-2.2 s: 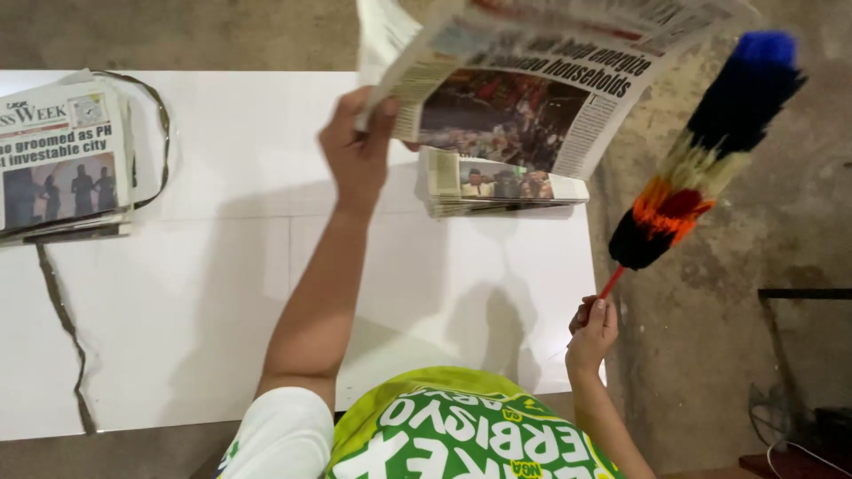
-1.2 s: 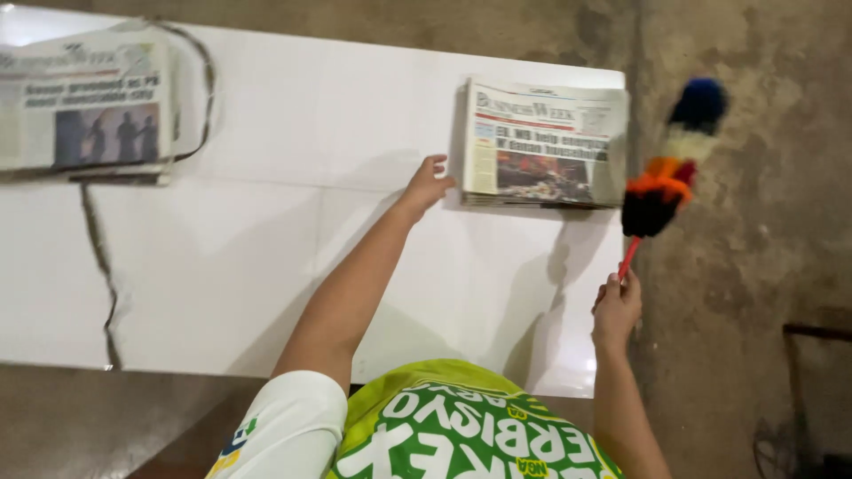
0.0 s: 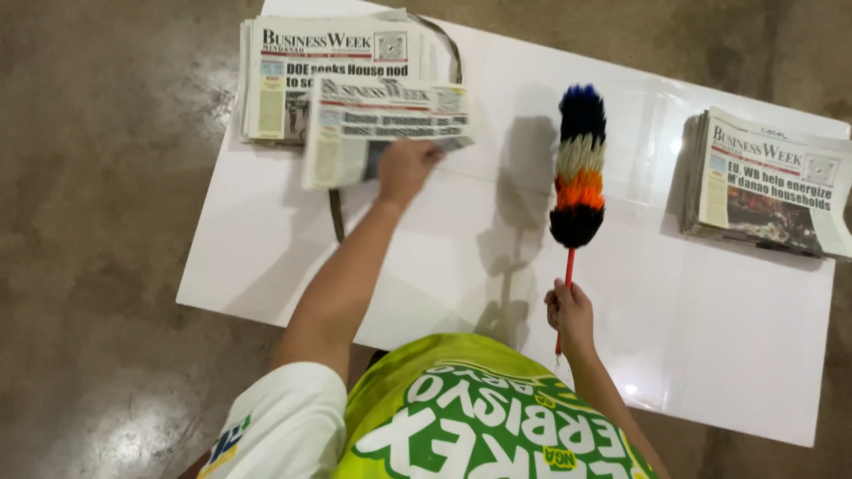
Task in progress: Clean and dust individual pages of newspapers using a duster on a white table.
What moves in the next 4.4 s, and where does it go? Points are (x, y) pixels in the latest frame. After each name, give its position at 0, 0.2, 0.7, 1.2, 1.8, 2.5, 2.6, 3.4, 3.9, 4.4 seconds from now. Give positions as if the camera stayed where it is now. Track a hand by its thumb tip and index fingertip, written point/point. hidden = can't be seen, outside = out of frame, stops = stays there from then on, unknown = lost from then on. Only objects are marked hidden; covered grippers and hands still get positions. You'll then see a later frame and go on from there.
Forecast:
multicolored feather duster with red handle: (579, 190) (586, 178) (483, 232) (550, 210) (623, 179) (554, 209) (493, 240) (669, 216) stops
newspaper headlined 'Davao groomed as PH': (389, 130) (451, 187) (466, 205) (474, 204) (509, 191) (516, 195) (517, 191) (521, 193) (516, 193) (517, 207)
left hand: (438, 160)/(436, 154) (494, 240)/(486, 198) (427, 247)/(397, 204) (421, 231)/(406, 220) (460, 163)/(410, 131) (456, 254)/(450, 210) (456, 261)/(446, 217) (456, 268)/(453, 212) (449, 266)/(468, 246) (497, 234)/(487, 204)
right hand: (562, 281)/(555, 295) (566, 274)/(547, 271) (548, 312)/(540, 287) (574, 306)/(580, 281) (586, 288)/(603, 261) (576, 306)/(568, 297) (555, 322)/(543, 300) (636, 298)/(651, 275) (555, 282)/(595, 264) (566, 274)/(567, 251)

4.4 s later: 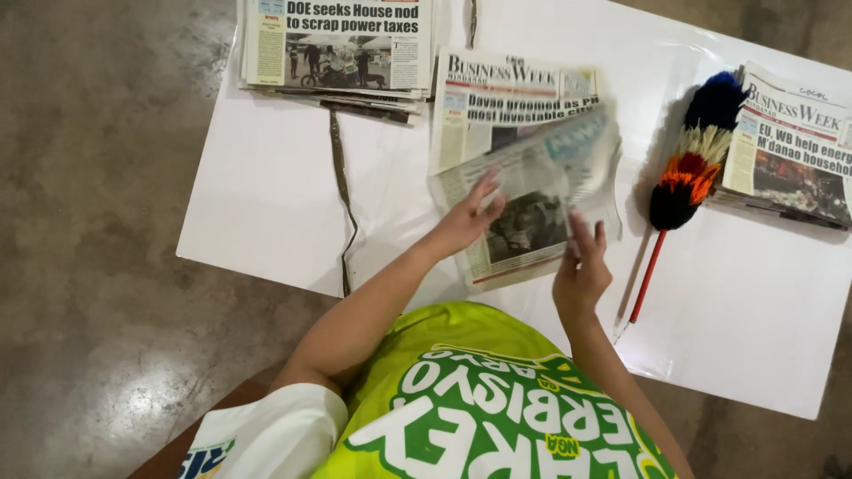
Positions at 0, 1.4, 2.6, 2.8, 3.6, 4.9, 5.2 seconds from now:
multicolored feather duster with red handle: (690, 174) (480, 147) (675, 127) (468, 216) (715, 138) (577, 141) (400, 191)
newspaper headlined 'Davao groomed as PH': (526, 162) (500, 144) (498, 145) (496, 145) (496, 148) (486, 151) (487, 150)
left hand: (503, 195)/(494, 164) (362, 169)/(354, 170) (357, 171)/(349, 177) (357, 171)/(349, 175) (356, 170)/(341, 162) (327, 164)/(317, 167) (326, 172)/(317, 174)
right hand: (574, 238)/(577, 213) (532, 263)/(523, 234) (635, 242)/(632, 236) (557, 288)/(542, 270) (613, 243)/(657, 237) (544, 256)/(527, 254) (490, 276)/(472, 253)

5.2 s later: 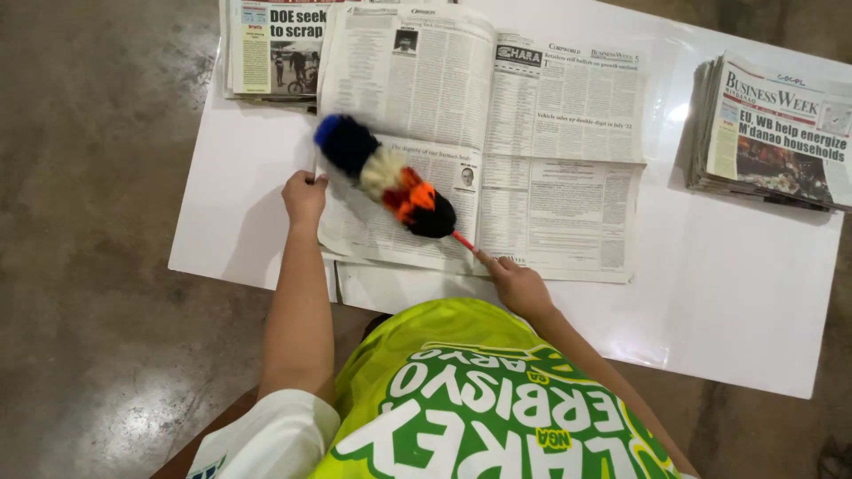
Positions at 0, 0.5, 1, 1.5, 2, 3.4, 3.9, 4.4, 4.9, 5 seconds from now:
multicolored feather duster with red handle: (405, 192) (619, 100) (635, 124) (680, 145) (824, 135) (744, 110) (482, 152) (453, 192) (585, 171) (463, 229)
newspaper headlined 'Davao groomed as PH': (485, 149) (487, 148) (501, 149) (500, 145) (501, 144) (497, 160) stops
left hand: (327, 178)/(318, 181) (339, 173)/(298, 155) (360, 184)/(338, 142) (358, 183)/(365, 171) (385, 195)/(387, 170) (354, 184)/(329, 186) (347, 194)/(335, 194) (355, 180)/(334, 154) (353, 177)/(342, 167) (347, 179)/(341, 169)
right hand: (495, 273)/(477, 251) (599, 224)/(603, 196) (617, 236)/(618, 221) (615, 243)/(630, 255) (664, 214)/(688, 212) (627, 228)/(645, 247) (553, 253)/(540, 218) (538, 277)/(522, 253) (599, 282)/(591, 275) (559, 288)/(541, 275)

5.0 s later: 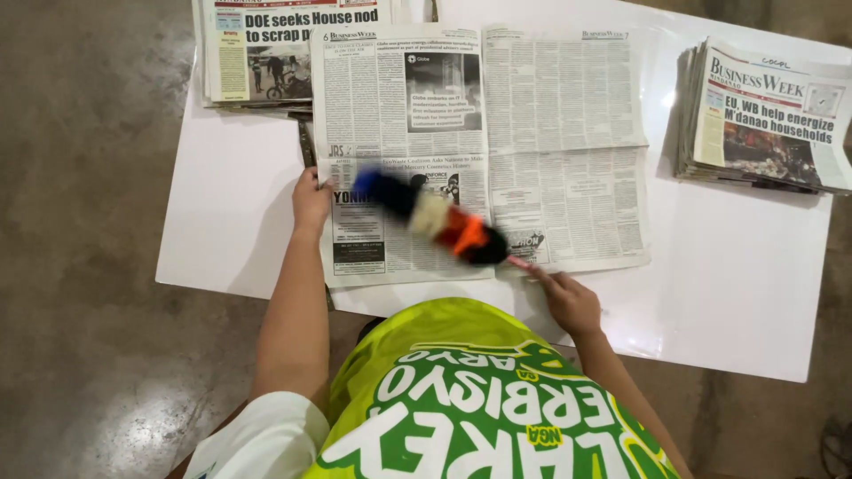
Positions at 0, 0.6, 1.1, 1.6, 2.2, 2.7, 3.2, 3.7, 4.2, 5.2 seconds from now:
multicolored feather duster with red handle: (453, 228) (637, 140) (688, 114) (657, 129) (728, 152) (771, 73) (610, 127) (678, 170) (567, 134) outside
newspaper headlined 'Davao groomed as PH': (486, 153) (458, 150) (517, 154) (517, 170) (517, 142) (525, 148) (492, 173) (492, 150) (422, 127) (578, 74)
left hand: (333, 182)/(326, 172) (355, 133)/(373, 92) (462, 214)/(463, 174) (456, 218)/(450, 182) (457, 112)/(466, 116) (482, 247)/(485, 233) (470, 279)/(468, 250) (471, 229)/(468, 229) (414, 233)/(401, 227) (504, 147)/(489, 126)
right hand: (550, 282)/(532, 270) (610, 247)/(623, 225) (609, 243)/(634, 215) (616, 232)/(633, 212) (673, 268)/(692, 254) (656, 229)/(688, 203) (625, 230)/(631, 209) (655, 278)/(671, 261) (572, 244)/(583, 224) (781, 260)/(795, 246)

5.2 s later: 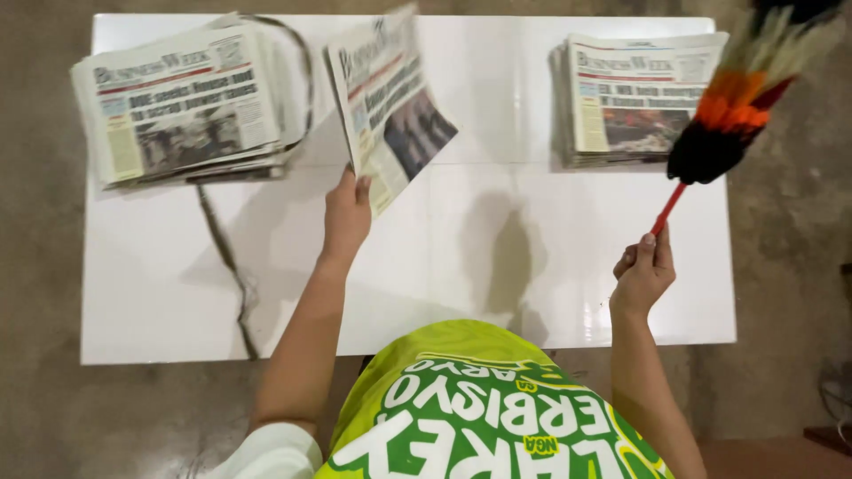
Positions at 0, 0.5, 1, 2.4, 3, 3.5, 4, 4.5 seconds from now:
multicolored feather duster with red handle: (733, 102) (828, 101) (808, 142) (452, 137) (360, 217) (422, 175) (452, 129) (546, 129)
newspaper headlined 'Davao groomed as PH': (389, 109) (704, 72) (689, 91) (599, 118) stops
newspaper headlined 'DOE seeks House nod': (180, 104) (180, 104) (180, 104) (228, 132) (379, 199) (374, 194) (383, 188) (413, 214)
left hand: (368, 180)/(355, 162) (587, 100)/(572, 87) (563, 123)/(536, 95) (272, 152)/(267, 150) (328, 254)/(295, 224) (326, 246)/(273, 212) (331, 243)/(321, 230) (391, 273)/(391, 273)
right hand: (656, 236)/(667, 220) (716, 230)/(719, 213) (741, 229)/(744, 221) (438, 241)/(436, 260) (435, 284)/(428, 263) (471, 256)/(470, 253) (449, 236)/(448, 240) (496, 235)/(488, 237)

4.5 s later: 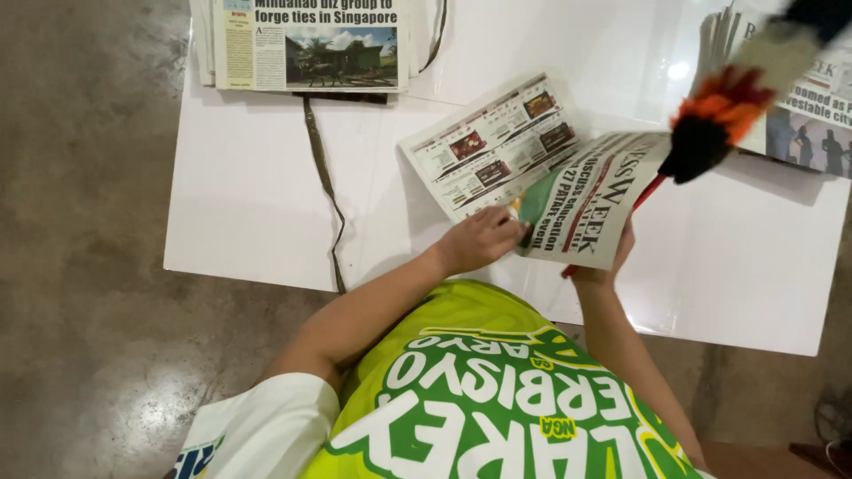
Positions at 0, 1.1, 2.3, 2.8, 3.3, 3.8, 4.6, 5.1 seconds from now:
multicolored feather duster with red handle: (728, 102) (454, 153) (557, 158) (775, 90) (689, 93) (655, 115) (668, 116) (629, 128)
newspaper headlined 'DOE seeks House nod': (539, 173) (526, 148) (518, 155) (600, 55) (459, 92) (462, 105) (491, 117) (495, 120)
left hand: (523, 231)/(520, 231) (488, 229)/(480, 189) (420, 168)/(379, 127) (491, 98)/(518, 84) (459, 210)/(459, 213) (449, 227)/(453, 224) (448, 231)/(444, 228) (451, 231)/(445, 226)
right hand: (627, 211)/(613, 211) (511, 247)/(518, 253) (596, 256)/(594, 237) (689, 213)/(695, 199) (620, 222)/(624, 204) (632, 219)/(641, 207) (615, 212)/(610, 221) (563, 217)/(577, 238)

